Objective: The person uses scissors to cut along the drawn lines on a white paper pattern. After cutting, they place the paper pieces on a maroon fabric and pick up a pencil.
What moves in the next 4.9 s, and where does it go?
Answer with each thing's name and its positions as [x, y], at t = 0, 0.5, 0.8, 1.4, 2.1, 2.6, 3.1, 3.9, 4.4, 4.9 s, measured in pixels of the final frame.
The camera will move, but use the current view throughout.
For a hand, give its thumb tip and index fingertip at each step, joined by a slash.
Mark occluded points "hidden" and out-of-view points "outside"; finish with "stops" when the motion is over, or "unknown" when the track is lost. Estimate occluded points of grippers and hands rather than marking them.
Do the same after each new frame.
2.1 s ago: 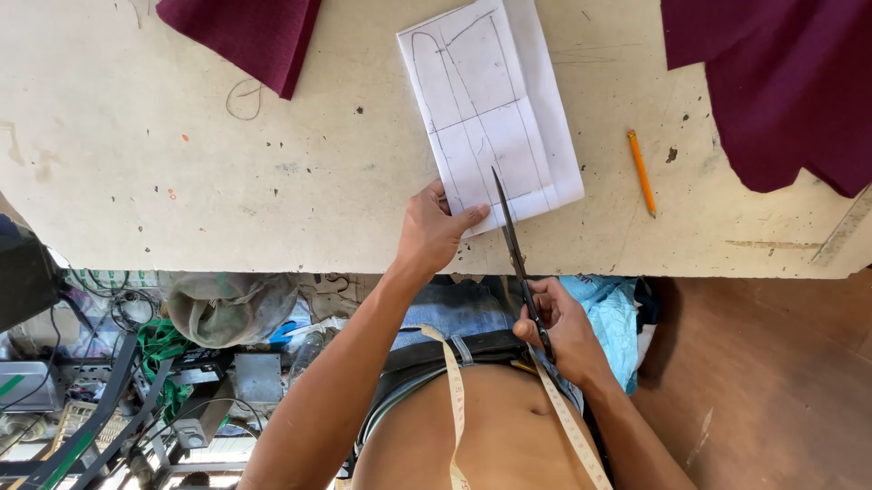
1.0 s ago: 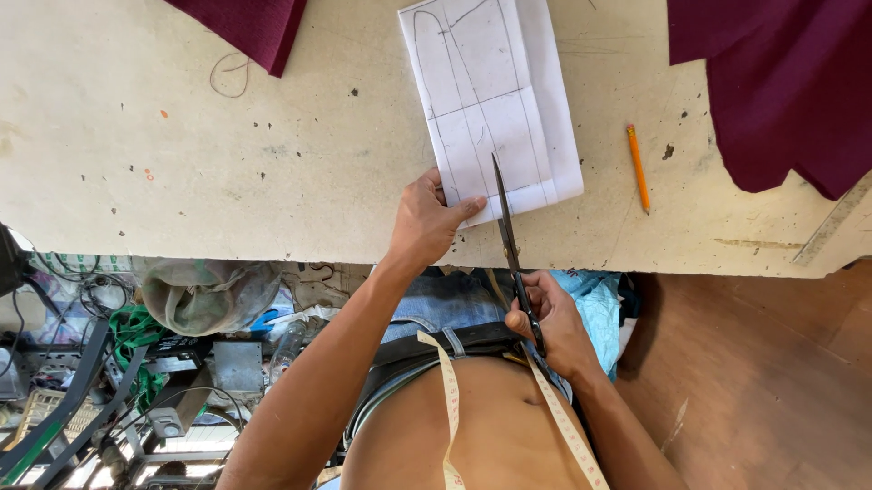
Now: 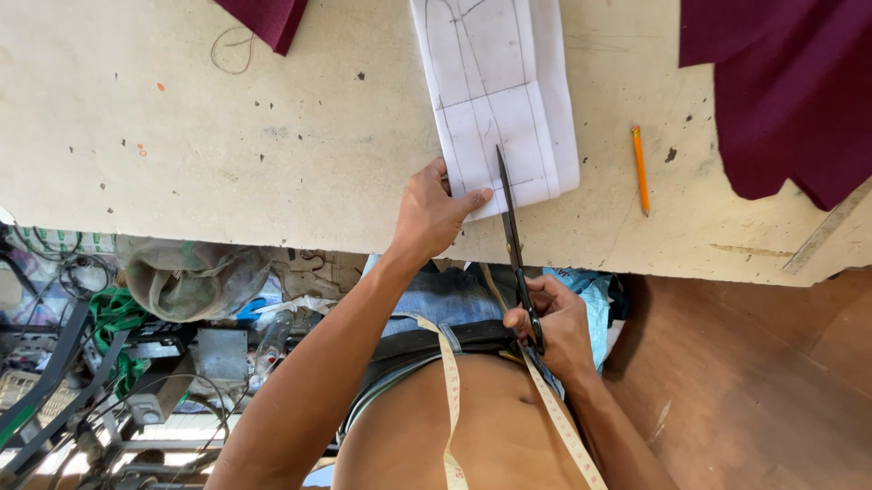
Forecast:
black tailor scissors: [516, 256] [526, 261] [536, 253] [566, 238] [590, 220] [604, 222] [611, 213] [618, 197] [634, 203] [634, 272]
white paper pattern with rounded tip: [480, 98] [497, 111] [506, 107] [544, 113] [563, 138] [573, 173] [580, 193] [587, 218] [516, 184] [465, 217]
folded rectangular white paper piece: hidden hidden hidden hidden hidden [676, 130] [708, 131] [696, 144] [649, 181] [649, 181]
left hand: [489, 195]/[467, 177] [468, 108]/[467, 135] [475, 112]/[472, 136] [513, 113]/[506, 143] [547, 127]/[541, 155] [564, 164]/[553, 186] [570, 85]/[567, 127] [582, 118]/[574, 152] [558, 75]/[544, 114] [573, 126]/[521, 176]
right hand: [499, 317]/[517, 292] [505, 334]/[525, 306] [518, 333]/[536, 288] [548, 323]/[561, 280] [562, 309]/[581, 273] [576, 313]/[590, 270] [587, 309]/[599, 257] [600, 296]/[600, 241] [604, 308]/[623, 254] [661, 387]/[646, 312]

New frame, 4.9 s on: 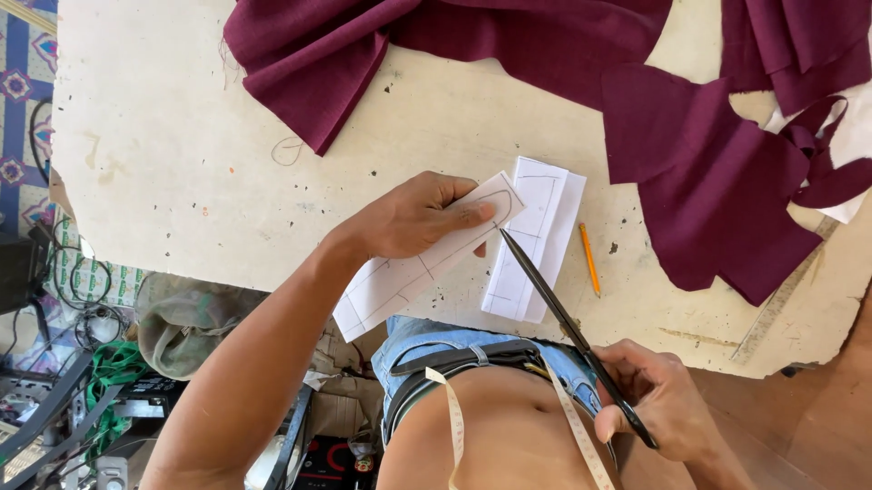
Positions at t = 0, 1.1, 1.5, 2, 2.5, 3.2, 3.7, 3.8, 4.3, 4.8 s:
black tailor scissors: [572, 331] [578, 322] [579, 325] [575, 298] [573, 298] [573, 295] [568, 283] [567, 279] [574, 269] [573, 266]
white paper pattern with rounded tip: [426, 261] [446, 260] [448, 264] [493, 289] [487, 296] [480, 307] [524, 301] [531, 301] [546, 301] [547, 300]
left hand: [496, 207]/[467, 237] [517, 199]/[504, 240] [519, 201]/[511, 247] [546, 211]/[537, 240] [550, 217]/[513, 247] [547, 226]/[534, 260] [548, 211]/[517, 248] [545, 208]/[516, 243] [545, 213]/[519, 248] [542, 209]/[525, 243]
right hand: [591, 428]/[586, 368] [588, 421]/[601, 367] [579, 412]/[603, 379] [603, 401]/[572, 334] [596, 391]/[569, 327] [597, 387]/[573, 325] [596, 382]/[560, 331] [590, 375]/[554, 326] [586, 368]/[553, 317] [586, 371]/[553, 318]

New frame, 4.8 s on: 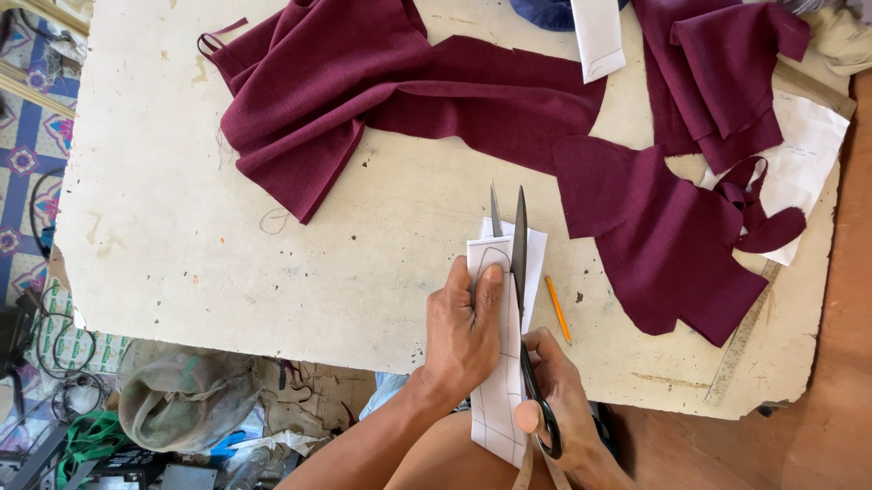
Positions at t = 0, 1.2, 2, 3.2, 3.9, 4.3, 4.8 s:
white paper pattern with rounded tip: [501, 351] [502, 342] [499, 341] [476, 350] [455, 362] [433, 367] [408, 363]
left hand: [492, 270]/[480, 300] [498, 262]/[487, 290] [498, 264]/[479, 293] [492, 265]/[467, 296] [494, 271]/[490, 300] [490, 272]/[473, 303] [487, 269]/[460, 301]
right hand: [531, 416]/[512, 367] [530, 410]/[514, 360] [523, 412]/[516, 365] [527, 414]/[525, 371] [542, 428]/[540, 391] [549, 431]/[548, 389] [546, 432]/[550, 386]

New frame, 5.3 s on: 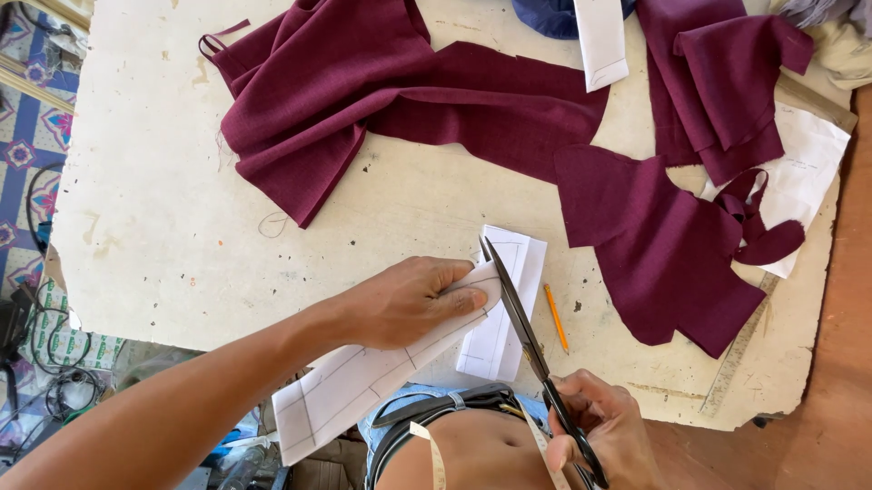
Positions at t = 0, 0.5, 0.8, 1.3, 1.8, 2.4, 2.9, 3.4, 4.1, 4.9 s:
black tailor scissors: [534, 354] [539, 349] [537, 349] [522, 239] [556, 251] [523, 350] [516, 323] [516, 319] stops
white paper pattern with rounded tip: [388, 365] [399, 375] [390, 372] [479, 340] [406, 267] [367, 167] [388, 152] [403, 168] [402, 168] [397, 159]
left hand: [488, 291]/[450, 315] [504, 300]/[459, 320] [492, 300]/[444, 314] [486, 356]/[446, 341] [402, 280]/[420, 271] [400, 198]/[406, 181] [421, 186]/[422, 166] [481, 235]/[420, 175] [486, 239]/[425, 180] [489, 247]/[420, 177]
right hand: [539, 445]/[560, 404] [546, 447]/[556, 400] [536, 442]/[562, 420] [505, 339]/[529, 288] [491, 314]/[526, 303] [535, 447]/[515, 382] [522, 427]/[516, 361] [532, 420]/[516, 363] [524, 417]/[514, 356] [516, 411]/[514, 355]

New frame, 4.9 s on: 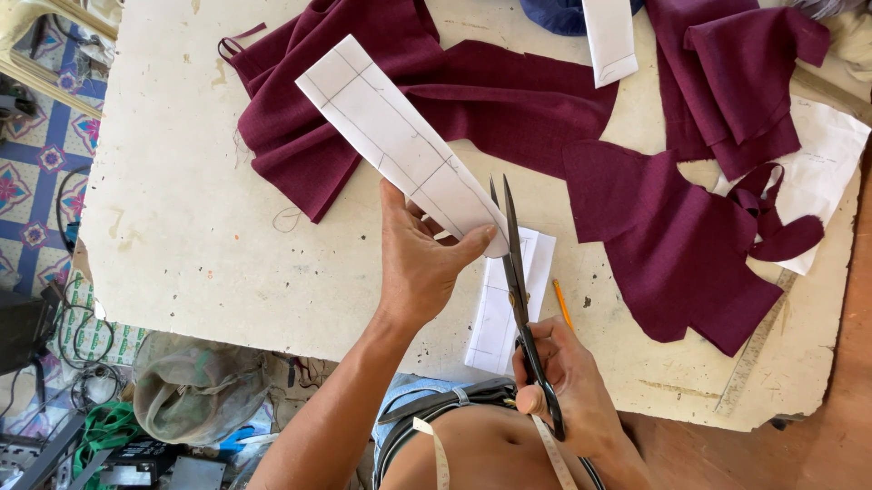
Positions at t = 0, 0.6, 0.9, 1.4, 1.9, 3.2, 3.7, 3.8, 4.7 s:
black tailor scissors: [518, 302] [517, 310] [517, 319] [519, 327] [527, 331] [535, 332] [537, 323] stops
white paper pattern with rounded tip: [403, 147] [406, 146] [409, 147] [422, 154] [435, 156] [474, 190] [481, 208] [479, 211] [490, 238]
left hand: [493, 233]/[426, 165] [489, 236]/[427, 163] [485, 240]/[429, 159] [482, 245]/[433, 157] [479, 226]/[444, 160] [495, 227]/[487, 197] [499, 235]/[491, 207] [499, 239]/[491, 209] [502, 241]/[498, 219]
right hand: [520, 395]/[520, 344] [523, 409]/[533, 357] [523, 416]/[533, 365] [506, 417]/[530, 372] [511, 422]/[538, 371] [527, 428]/[542, 374] [507, 412]/[543, 369] [507, 413]/[543, 375] [521, 428]/[542, 364]

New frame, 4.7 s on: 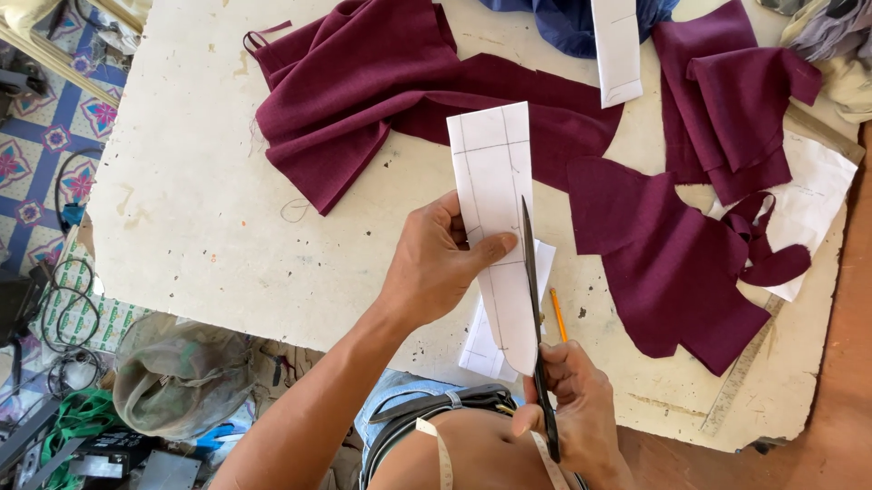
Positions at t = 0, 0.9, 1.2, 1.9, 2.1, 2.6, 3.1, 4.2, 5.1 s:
black tailor scissors: [538, 327] [537, 329] [537, 329] [540, 330] [543, 330] [539, 324] [558, 320] [595, 234] [516, 325]
white paper pattern with rounded tip: [500, 234] [505, 277] [507, 281] [509, 303] [511, 310] [508, 333] [492, 347] [427, 256] [383, 188]
left hand: [512, 237]/[508, 216] [514, 229]/[509, 208] [514, 234]/[510, 212] [515, 224]/[523, 220] [519, 228]/[528, 224] [520, 252]/[528, 250] [512, 277]/[517, 276] [493, 276]/[503, 268] [426, 255]/[433, 250]
right hand: [516, 424]/[538, 365] [519, 433]/[531, 368] [522, 437]/[538, 375] [528, 442]/[540, 373] [525, 437]/[542, 366] [517, 432]/[541, 364] [527, 398]/[549, 367] [527, 282]/[556, 283] [506, 407]/[519, 356]

